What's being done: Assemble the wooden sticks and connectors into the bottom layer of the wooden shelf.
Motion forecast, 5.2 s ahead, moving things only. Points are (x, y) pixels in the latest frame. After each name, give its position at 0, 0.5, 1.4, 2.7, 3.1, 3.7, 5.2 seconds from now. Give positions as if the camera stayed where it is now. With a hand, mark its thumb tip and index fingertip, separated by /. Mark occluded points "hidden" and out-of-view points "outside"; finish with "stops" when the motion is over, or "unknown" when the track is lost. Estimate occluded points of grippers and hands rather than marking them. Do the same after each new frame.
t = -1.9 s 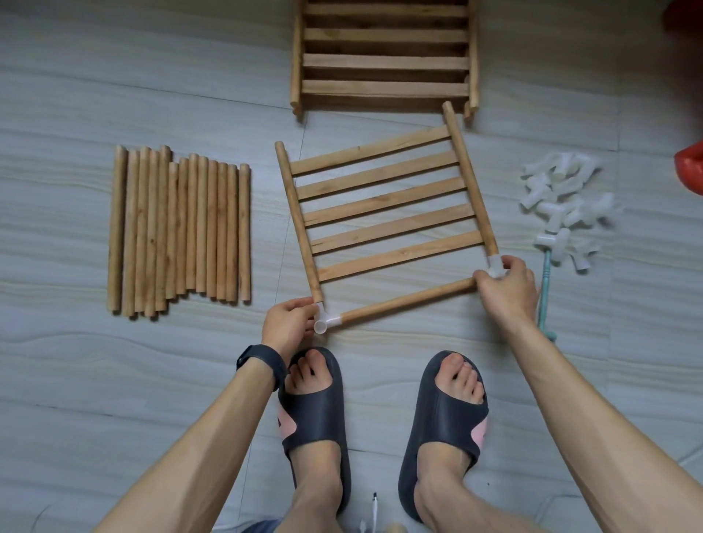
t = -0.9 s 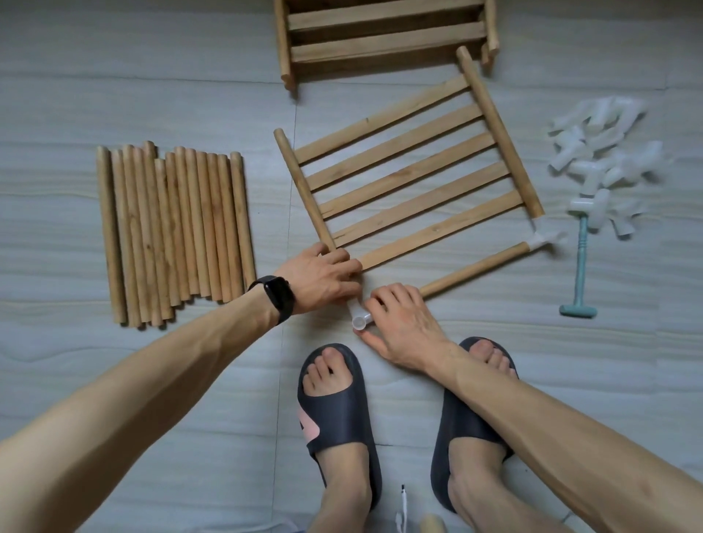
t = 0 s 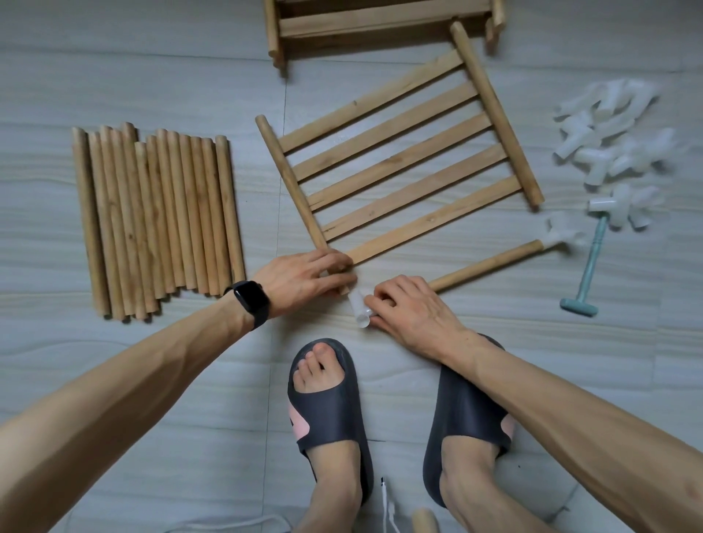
slatted wooden shelf panel: (400, 163) (400, 162) (378, 176) (395, 192) (385, 214) (384, 219) (383, 199)
round wooden stick: (467, 273) (454, 268) (417, 284) (384, 308) (347, 331) (467, 327) (379, 309)
white plastic corner connector: (361, 312) (350, 308) hidden (305, 298) (303, 324) (303, 329) hidden
white plastic corner connector: (559, 234) (542, 225) (505, 265) hidden hidden (507, 310) hidden
left hand: (314, 294)/(349, 272) (336, 308)/(350, 265) (462, 245)/(469, 201) (513, 261)/(518, 235) (507, 274)/(508, 251) (509, 279)/(508, 255) (298, 310)/(305, 270)
right hand: (369, 316)/(373, 300) (360, 313)/(363, 299) (503, 253)/(507, 256) (504, 293)/(511, 298) (500, 302)/(511, 306) (496, 301)/(504, 308) (461, 299)/(456, 267)

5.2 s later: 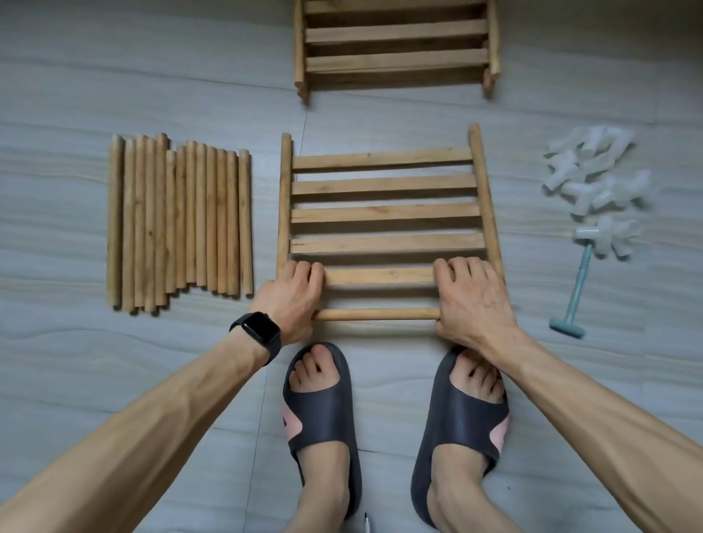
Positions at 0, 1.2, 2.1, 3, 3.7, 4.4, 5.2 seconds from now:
slatted wooden shelf panel: (387, 213) (381, 121) (426, 229) (413, 215) stops
round wooden stick: (377, 314) (296, 192) (421, 127) (406, 120) stops
white plastic corner connector: hidden (236, 8) (527, 119) (500, 116) stops
white plastic corner connector: hidden (355, 322) (321, 142) (312, 128) stops
round wooden stick: (115, 221) (115, 221) (115, 221) (115, 221) (121, 210) (375, 201) (381, 247)
left hand: (301, 311)/(310, 274) (287, 83)/(290, 69) (367, 248)/(364, 196) (307, 222)/(291, 180) (122, 264)/(116, 269) (404, 243)/(405, 243) (362, 239)/(367, 244)
right hand: (454, 310)/(451, 281) (346, 244)/(382, 198) (533, 223)/(529, 244) (396, 266)/(406, 228) (391, 267)/(403, 228) (422, 265)/(413, 258) (579, 250)/(590, 232)

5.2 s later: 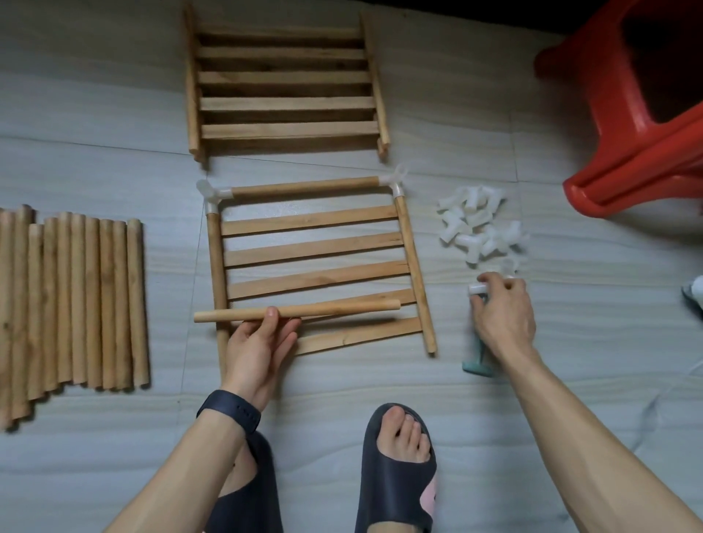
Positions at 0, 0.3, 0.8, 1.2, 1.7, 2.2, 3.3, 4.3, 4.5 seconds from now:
round wooden stick: (297, 311) (286, 315) (285, 323) (282, 327) (285, 329) (317, 334) (311, 341) (305, 342) (303, 342)
white plastic corner connector: (485, 287) (441, 300) (395, 320) (400, 316) (395, 317) (418, 321) (411, 317) (404, 318) (402, 318)
white plastic corner connector: (472, 246) (472, 246) (472, 246) (472, 246) (472, 246) (472, 246) (468, 249) (322, 323) (322, 322)
left hand: (273, 308)/(280, 311) (260, 315)/(268, 316) (253, 323)/(263, 325) (251, 326)/(261, 328) (260, 325)/(268, 329) (298, 332)/(304, 338) (308, 345)/(316, 363) (310, 321)/(310, 309) (315, 325)/(310, 310)
right hand: (476, 295)/(483, 278) (442, 303)/(445, 303) (394, 333)/(393, 333) (406, 323)/(399, 325) (399, 328)/(391, 336) (424, 319)/(421, 325) (461, 261)/(470, 240) (336, 328)/(328, 317) (337, 334)/(332, 321)

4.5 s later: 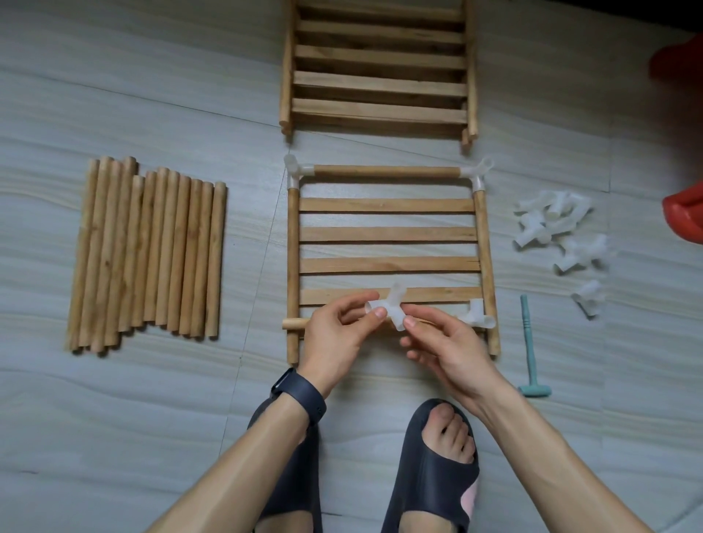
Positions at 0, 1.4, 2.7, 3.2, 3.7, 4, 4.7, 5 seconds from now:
slatted wooden shelf panel: (389, 265) (389, 265) (389, 265) (391, 262) (391, 260) (387, 255) (381, 251) (376, 251)
round wooden stick: (387, 171) (387, 171) (387, 171) (389, 171) (388, 170) (382, 164) (379, 159) (377, 159)
white plastic corner connector: (477, 173) (477, 173) (477, 173) (475, 173) (474, 173) (468, 165) stops
white plastic corner connector: (295, 170) (295, 170) (295, 170) (297, 164) (296, 165) (290, 161) stops
round wooden stick: (371, 323) (383, 311) (421, 361) (400, 385) (401, 377) (398, 368) (387, 363) (378, 362)
white plastic corner connector: (476, 316) (489, 318) (527, 366) (498, 377) (501, 373) (496, 361) (475, 360) (472, 360)
white plastic corner connector: (389, 307) (253, 288) (311, 349) (288, 384) (286, 375) (285, 366) (286, 358) (286, 355)
left hand: (384, 309)/(379, 292) (250, 287)/(254, 281) (288, 322)/(281, 328) (288, 328)/(293, 332) (288, 330)/(294, 335) (285, 327)/(289, 333) (392, 352)/(384, 294) (418, 374)/(430, 302)
right hand: (405, 321)/(399, 307) (391, 321)/(383, 297) (408, 366)/(399, 351) (386, 390)/(377, 375) (386, 383)/(379, 366) (382, 371)/(376, 356) (488, 348)/(504, 346) (474, 354)/(480, 350)

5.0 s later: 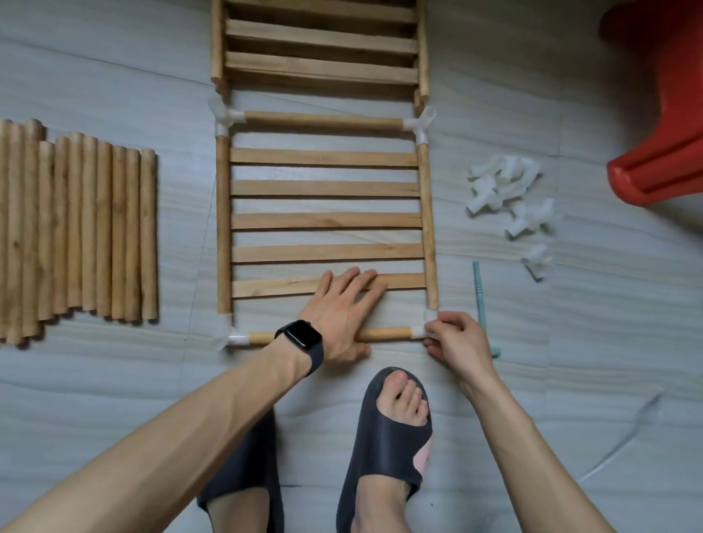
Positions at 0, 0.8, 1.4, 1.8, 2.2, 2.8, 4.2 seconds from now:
slatted wooden shelf panel: (326, 221) (314, 237) (320, 236) (319, 227) (320, 229) (325, 229) (333, 227)
round wooden stick: (324, 122) (311, 136) (317, 135) (317, 131) (318, 133) (320, 135) (331, 132)
white plastic corner connector: (420, 124) (409, 137) (410, 139) (409, 137) (410, 141) (412, 141) (421, 140)
white plastic corner connector: (225, 117) (209, 135) (210, 127) (211, 116) (210, 119) (211, 124) (225, 120)
round wooden stick: (333, 335) (325, 347) (318, 345) (313, 339) (308, 343) (317, 341) (321, 334)
white plastic corner connector: (228, 334) (216, 354) hidden hidden hidden hidden hidden
left hand: (372, 345)/(383, 272) (356, 348)/(374, 287) (262, 372)/(259, 289) (245, 354)/(249, 282) (210, 353)/(229, 290) (213, 357)/(231, 308) (212, 347)/(236, 291)
right hand: (428, 322)/(433, 317) (433, 293)/(424, 293) (357, 341)/(374, 289) (377, 341)/(361, 285) (386, 342)/(368, 285) (386, 340)/(376, 292) (392, 338)/(387, 295)

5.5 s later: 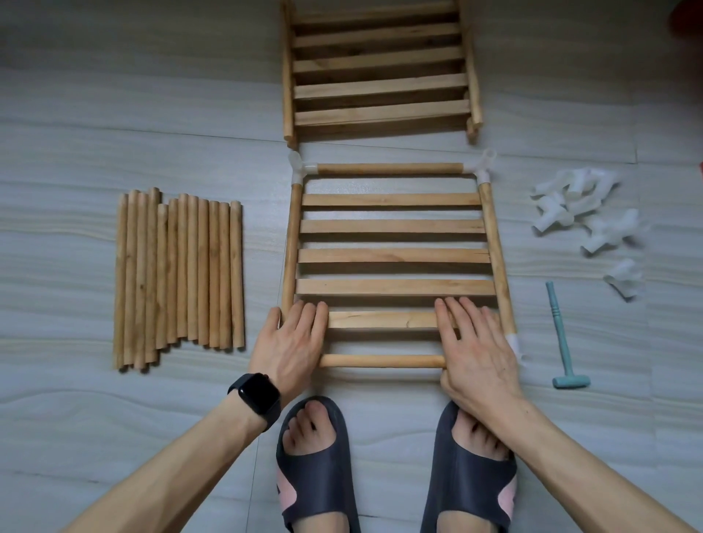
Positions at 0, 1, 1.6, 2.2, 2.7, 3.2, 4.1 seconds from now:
slatted wooden shelf panel: (394, 256) (397, 319) (385, 260) (388, 261) (392, 271) (401, 288) (401, 288)
round wooden stick: (390, 169) hidden (379, 219) (380, 171) (383, 176) (397, 191) (397, 191)
white plastic corner connector: (481, 167) hidden (488, 206) (474, 165) (478, 171) (490, 192) (490, 192)
white plastic corner connector: (300, 168) hidden (270, 210) (288, 173) (293, 182) (304, 193) (304, 193)
round wooden stick: (390, 360) (416, 343) (392, 345) (380, 367) (388, 380) (397, 395) (397, 395)
short round wooden stick: (237, 275) (237, 275) (237, 275) (237, 275) (237, 275) (237, 275) (308, 244)
left hand: (290, 361)/(306, 316) (277, 308)/(245, 298) (296, 308)/(290, 295) (331, 372)/(329, 305) (344, 326)/(328, 271) (353, 339)/(335, 292) (289, 291)/(285, 288)
right hand: (460, 358)/(446, 306) (544, 336)/(535, 329) (484, 326)/(467, 297) (421, 368)/(430, 306) (410, 310)/(422, 268) (424, 334)/(433, 291) (355, 298)/(384, 259)

